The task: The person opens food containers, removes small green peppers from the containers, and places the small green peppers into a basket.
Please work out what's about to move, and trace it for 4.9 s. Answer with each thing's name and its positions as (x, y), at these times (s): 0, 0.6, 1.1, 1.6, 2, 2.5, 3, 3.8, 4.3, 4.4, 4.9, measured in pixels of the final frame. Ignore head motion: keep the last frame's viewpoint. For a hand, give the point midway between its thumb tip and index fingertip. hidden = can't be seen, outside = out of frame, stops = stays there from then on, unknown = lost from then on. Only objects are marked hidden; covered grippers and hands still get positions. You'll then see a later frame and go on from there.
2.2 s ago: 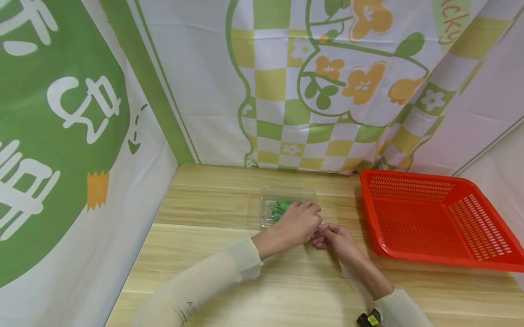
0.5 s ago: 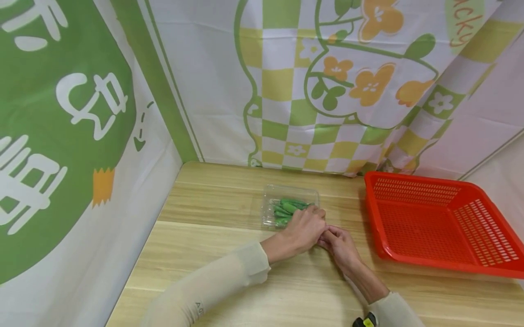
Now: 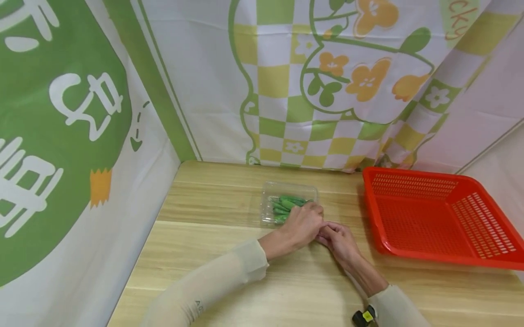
left hand: (312, 220) (309, 219) (308, 217) (306, 220) (307, 219) (308, 217) (306, 217) (306, 216) (307, 218) (309, 218) (297, 209)

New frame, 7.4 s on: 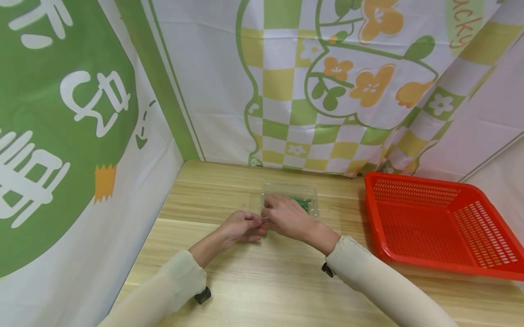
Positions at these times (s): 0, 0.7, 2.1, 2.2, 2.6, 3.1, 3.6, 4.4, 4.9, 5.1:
clear plastic clamshell container: (290, 206) (291, 206) (288, 205) (288, 205) (287, 204) (284, 205) (282, 208) (282, 213) stops
left hand: (257, 221) (256, 221) (253, 219) (253, 219) (251, 215) (249, 215) (245, 217) (244, 223) (246, 229) (246, 230)
right hand: (259, 219) (257, 218) (256, 209) (255, 207) (255, 196) (268, 185) (283, 171) (302, 161) (301, 168) (302, 171)

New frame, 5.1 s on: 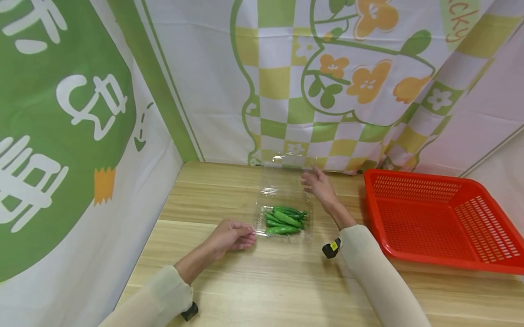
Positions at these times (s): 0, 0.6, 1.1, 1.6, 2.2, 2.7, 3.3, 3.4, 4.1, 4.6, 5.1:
left hand: (246, 230) (249, 235) (250, 234) (250, 234) (241, 213) (245, 199) (252, 199) stops
right hand: (301, 170) (303, 178) (301, 185) (303, 186) (302, 179) (289, 185) (278, 208) (277, 210) (278, 219) stops

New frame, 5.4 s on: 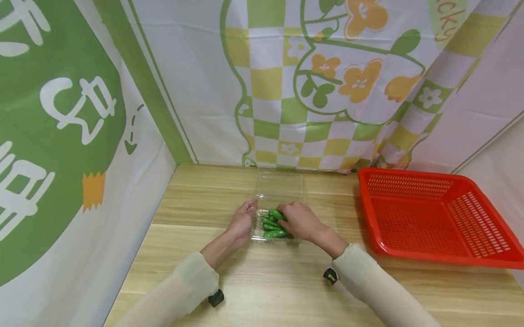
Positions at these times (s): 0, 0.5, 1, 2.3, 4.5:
small green pepper: (280, 216) (282, 213) (288, 206) (346, 178) (385, 196)
right hand: (271, 218) (272, 217) (278, 211) (334, 176) (372, 192)

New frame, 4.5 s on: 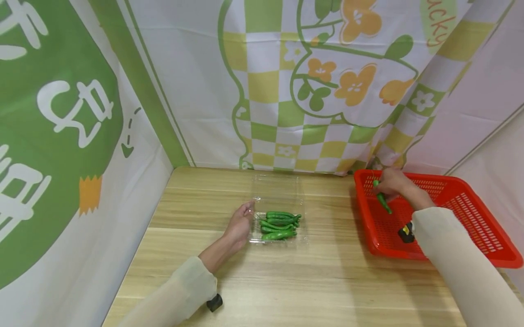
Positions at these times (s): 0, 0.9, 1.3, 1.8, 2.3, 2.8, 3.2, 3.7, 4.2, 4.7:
small green pepper: (381, 197) (377, 209) (376, 213) (376, 221) (377, 226) (377, 226) (377, 226) (377, 226) (377, 226) hidden
right hand: (368, 193) (364, 205) (363, 207) (361, 210) (360, 210) (362, 206) (364, 198) (360, 184) (332, 190) (303, 212)

